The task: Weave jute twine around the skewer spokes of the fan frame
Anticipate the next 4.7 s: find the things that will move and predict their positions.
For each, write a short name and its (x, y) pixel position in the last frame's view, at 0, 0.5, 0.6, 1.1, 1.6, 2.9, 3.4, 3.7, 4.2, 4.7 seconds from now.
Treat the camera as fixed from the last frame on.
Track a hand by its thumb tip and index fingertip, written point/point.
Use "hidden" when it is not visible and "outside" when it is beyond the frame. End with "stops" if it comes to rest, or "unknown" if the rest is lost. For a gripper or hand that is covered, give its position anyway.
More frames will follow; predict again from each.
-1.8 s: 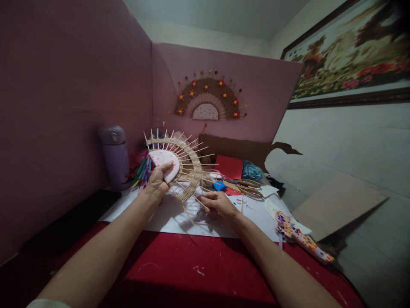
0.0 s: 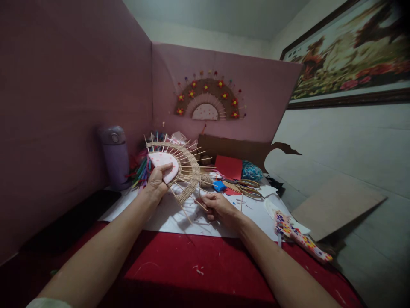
jute twine strand: (199, 199) (204, 196) (206, 192) (206, 193) (203, 197) (199, 200) (198, 200) (199, 198) (200, 195) (197, 200)
right hand: (200, 198)/(199, 203) (202, 196)/(202, 197) (206, 193)/(204, 193) (206, 192)/(206, 194) (202, 198)/(203, 199) (196, 202)/(196, 206) (198, 204)/(194, 202) (200, 203)/(196, 202) (203, 200)/(200, 199) (198, 204)/(198, 205)

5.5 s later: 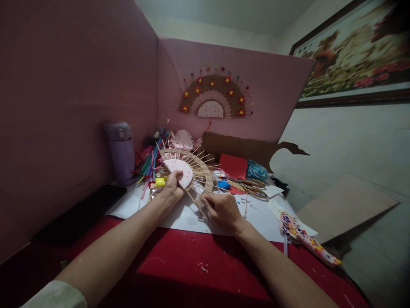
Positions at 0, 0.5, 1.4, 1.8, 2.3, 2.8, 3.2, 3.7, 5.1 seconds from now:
jute twine strand: (202, 199) (203, 200) (209, 192) (210, 189) (211, 189) (210, 185) (215, 189) (216, 188) (211, 188)
right hand: (204, 200)/(205, 205) (205, 200)/(204, 205) (212, 193)/(209, 198) (212, 193)/(208, 197) (214, 191)/(211, 200) (216, 188)/(210, 192) (215, 188)/(210, 193) (214, 190)/(210, 192) (214, 191)/(209, 189)

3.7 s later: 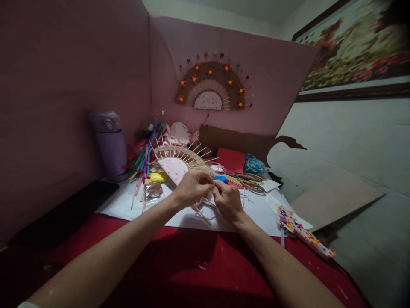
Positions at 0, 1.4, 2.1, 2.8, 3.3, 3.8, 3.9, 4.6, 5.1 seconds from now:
left hand: (213, 190)/(217, 191) (208, 184)/(207, 183) (210, 185)/(209, 186) (212, 183)/(209, 187) (211, 183)/(209, 185) (206, 185)/(209, 187) (206, 186)/(210, 187) (211, 181)/(208, 182) (212, 180)/(210, 183)

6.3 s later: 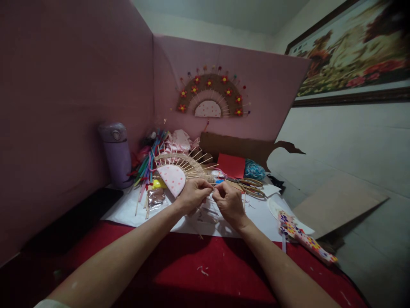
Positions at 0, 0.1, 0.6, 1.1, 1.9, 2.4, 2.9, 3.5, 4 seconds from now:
left hand: (213, 189)/(214, 191) (214, 188)/(213, 191) (213, 188)/(213, 190) (215, 188)/(213, 190) (215, 186)/(214, 190) (218, 186)/(217, 186) (214, 180)/(210, 189) (182, 166)/(179, 161) (181, 187)/(176, 185)
right hand: (216, 189)/(215, 193) (217, 187)/(215, 192) (214, 189)/(213, 193) (225, 183)/(225, 187) (220, 184)/(217, 184) (220, 182)/(221, 190) (217, 185)/(217, 189) (214, 188)/(215, 193) (217, 192)/(213, 192)

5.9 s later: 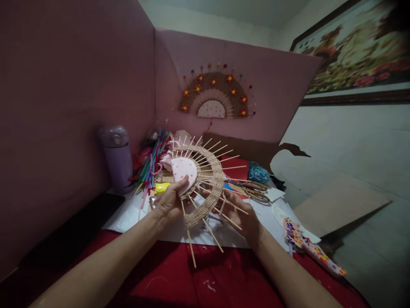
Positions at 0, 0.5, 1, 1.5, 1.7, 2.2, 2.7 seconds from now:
skewer fan frame with pink center: (198, 176) (223, 171) (230, 168) (226, 169) stops
jute twine strand: (219, 214) (240, 214) (244, 208) (242, 209) stops
crumpled pink fabric: (183, 139) (183, 139) (184, 144) (185, 149) (184, 150) (184, 149) (179, 145)
left hand: (190, 178)/(193, 180) (182, 150)/(187, 152) unknown
right hand: (230, 192)/(213, 188) (233, 187)/(227, 177) (237, 184)/(233, 175) (232, 185)/(230, 175) stops

